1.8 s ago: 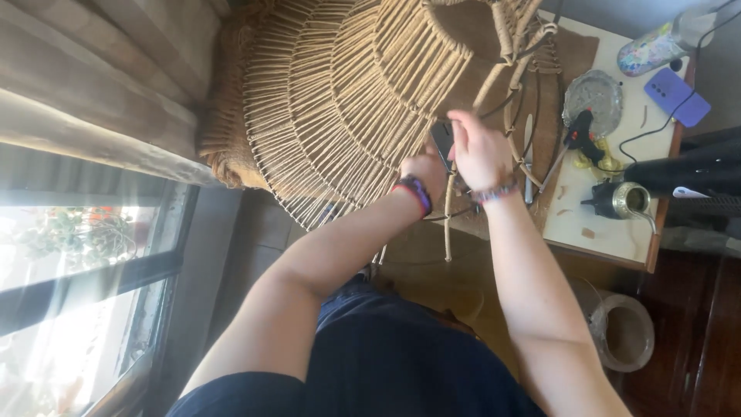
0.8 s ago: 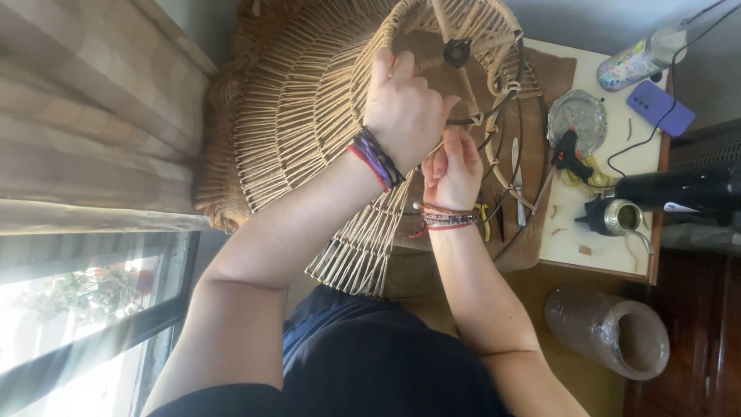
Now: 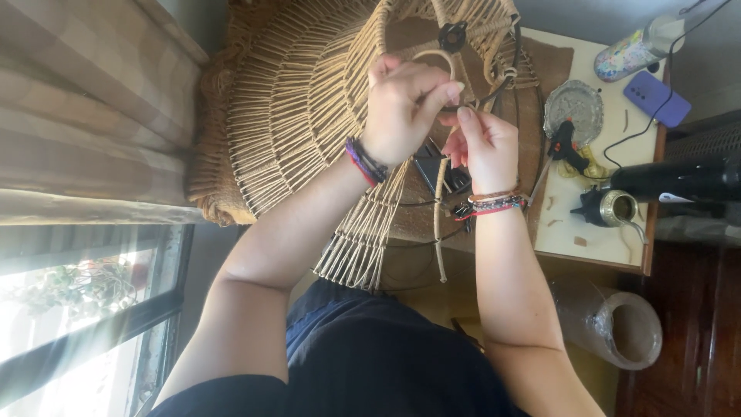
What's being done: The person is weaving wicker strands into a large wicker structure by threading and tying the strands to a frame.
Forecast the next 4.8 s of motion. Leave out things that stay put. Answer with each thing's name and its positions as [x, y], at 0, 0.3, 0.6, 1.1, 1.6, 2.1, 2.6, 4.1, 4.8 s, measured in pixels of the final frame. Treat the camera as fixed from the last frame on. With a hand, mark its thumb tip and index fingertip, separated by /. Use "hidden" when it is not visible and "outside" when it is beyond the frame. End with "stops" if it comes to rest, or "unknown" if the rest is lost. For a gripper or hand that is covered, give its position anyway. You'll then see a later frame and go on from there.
large woven wicker lampshade: [361, 114] [378, 122] [372, 143] stops
long tan wicker strand: [442, 58] [459, 197] [463, 235] [472, 188] [418, 243] [459, 217] [477, 202] [415, 220] [470, 197]
left hand: [458, 87]/[453, 102] [432, 231]/[430, 227] [397, 223]/[404, 238] [417, 221]/[409, 208] [418, 216]/[430, 229] [426, 240]/[419, 235] [418, 233]/[406, 218] [405, 209]/[417, 233] [408, 206]/[416, 214]
right hand: [462, 113]/[447, 121] [465, 121]/[452, 135] [500, 184]/[489, 182] [480, 225]/[452, 237] [422, 277]/[427, 283] [433, 269]/[422, 256] [491, 239]/[453, 225] [428, 274]/[430, 275] [474, 216]/[458, 246]

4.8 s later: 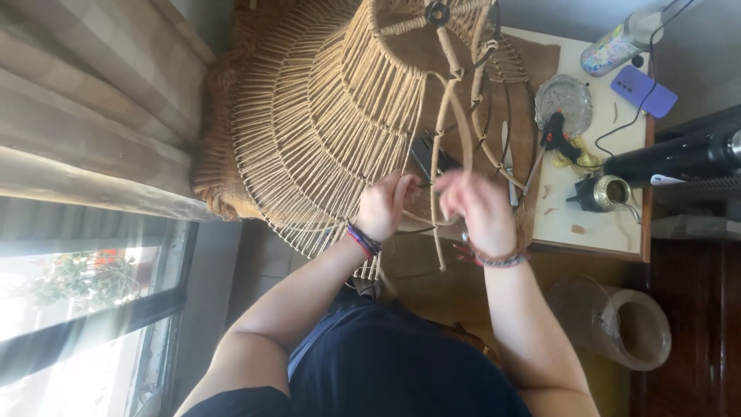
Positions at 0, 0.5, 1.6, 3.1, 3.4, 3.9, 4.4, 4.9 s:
large woven wicker lampshade: [375, 102] [375, 102] [357, 60] [379, 102] stops
long tan wicker strand: [467, 162] [462, 156] [436, 77] [424, 215] [418, 168] [418, 181] [420, 221] [426, 218]
left hand: [407, 175]/[414, 185] [385, 180]/[404, 147] [446, 38]/[432, 39] [408, 172]/[413, 182] [408, 172]/[405, 178] [407, 174]/[406, 181] [387, 190]/[402, 190] [426, 189]/[449, 213]
right hand: [470, 177]/[456, 210] [465, 167]/[442, 138] [462, 61]/[432, 45] [421, 230]/[418, 238] [432, 185]/[420, 163] [455, 165]/[437, 134] [432, 233]/[432, 252] [418, 253]/[423, 258]

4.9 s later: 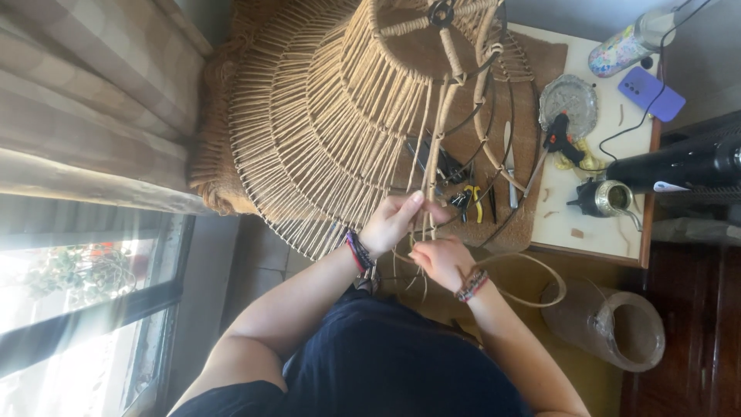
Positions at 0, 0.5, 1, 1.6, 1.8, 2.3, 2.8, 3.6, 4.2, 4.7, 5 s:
long tan wicker strand: [421, 220] [425, 211] [412, 219] [417, 215] [414, 216] [449, 192] [419, 207] [424, 164] [460, 191] [447, 219] [418, 244]
left hand: [421, 192]/[443, 216] [405, 203]/[424, 188] [418, 187]/[421, 203] [406, 183]/[410, 203] [407, 183]/[412, 205] [424, 215]/[417, 222] [409, 212]/[403, 235] [409, 187]/[401, 218] [421, 228]/[404, 234] [417, 230]/[413, 234] [412, 199]/[406, 229]
right hand: [413, 255]/[419, 260] [425, 218]/[426, 232] [413, 208]/[415, 205] [425, 189]/[431, 184] [427, 182]/[418, 186] [439, 166]/[441, 137] [429, 225]/[415, 220] [468, 132]/[482, 110] [423, 184]/[420, 162] [433, 231]/[416, 230] [429, 259]/[433, 271]

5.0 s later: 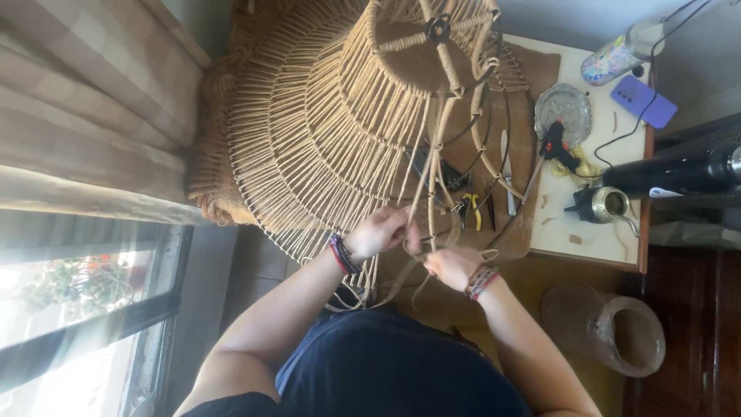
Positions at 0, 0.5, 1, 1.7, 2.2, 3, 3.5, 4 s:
long tan wicker strand: [419, 249] [430, 221] [457, 191] [444, 229] [413, 269] [406, 152] [403, 138] [419, 130]
left hand: [413, 204]/[407, 235] [418, 222]/[416, 233] [410, 217]/[394, 220] [418, 226]/[403, 237] [414, 221]/[414, 205] [385, 186]/[406, 162] [396, 185]/[399, 149] [435, 164]/[433, 160]
right hand: [430, 264]/[434, 276] [431, 244]/[419, 237] [476, 208]/[445, 207] [428, 250]/[419, 237] [431, 230]/[426, 186] [414, 150]/[418, 131] [405, 136]/[412, 134] [418, 128]/[410, 104]

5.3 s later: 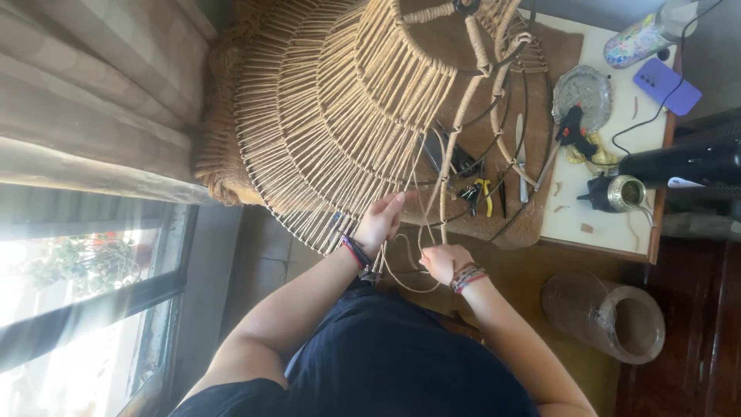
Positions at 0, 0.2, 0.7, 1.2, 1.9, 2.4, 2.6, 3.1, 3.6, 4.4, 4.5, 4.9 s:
long tan wicker strand: [424, 220] [419, 228] [446, 294] [410, 262] [435, 258] [429, 236] [427, 237] [429, 187] [422, 240] [424, 243] [418, 239] [437, 232]
left hand: [399, 194]/[412, 195] [403, 201]/[417, 214] [398, 200]/[414, 208] [415, 222]/[397, 221] [422, 202]/[414, 233] [398, 205]/[424, 222] [415, 195]/[413, 225] [416, 201]/[405, 217] [429, 225]/[415, 232] [417, 199]/[419, 232] [421, 211]/[407, 232] [413, 196]/[406, 226]
right hand: [424, 259]/[432, 266] [422, 251]/[427, 258] [473, 169]/[453, 163] [482, 183]/[448, 173] [429, 263]/[431, 268] [440, 184]/[435, 183] [447, 175]/[430, 184] [449, 120]/[438, 130] [430, 222]/[423, 213] [440, 254]/[440, 267] [439, 230]/[432, 235] [432, 251]/[434, 261]

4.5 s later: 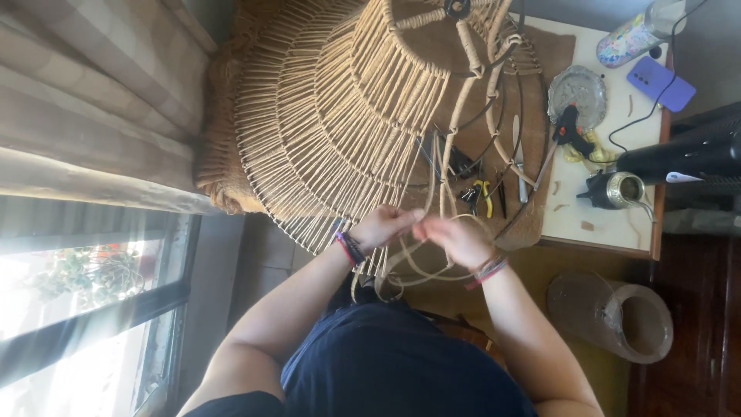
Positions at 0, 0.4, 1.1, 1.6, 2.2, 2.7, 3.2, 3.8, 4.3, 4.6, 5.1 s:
long tan wicker strand: [417, 243] [436, 235] [444, 244] [449, 251] [410, 194] [404, 180] [400, 187] [396, 199] [411, 174] [425, 197] [423, 234]
left hand: [419, 215]/[405, 236] [410, 200]/[405, 231] [409, 227]/[394, 224] [409, 226]/[400, 224] [408, 211]/[409, 215] [393, 199]/[409, 204] [392, 207]/[409, 216] [397, 202]/[411, 203] [426, 197]/[425, 193] [435, 227]/[430, 210] [392, 228]/[403, 236]
right hand: [437, 233]/[431, 239] [431, 254]/[434, 264] [499, 178]/[468, 173] [489, 197]/[462, 202] [421, 140]/[423, 126] [420, 135]/[421, 128] [423, 193]/[415, 194] [405, 190]/[399, 186] [407, 184]/[406, 178] [444, 161]/[440, 161] [420, 266]/[411, 274]

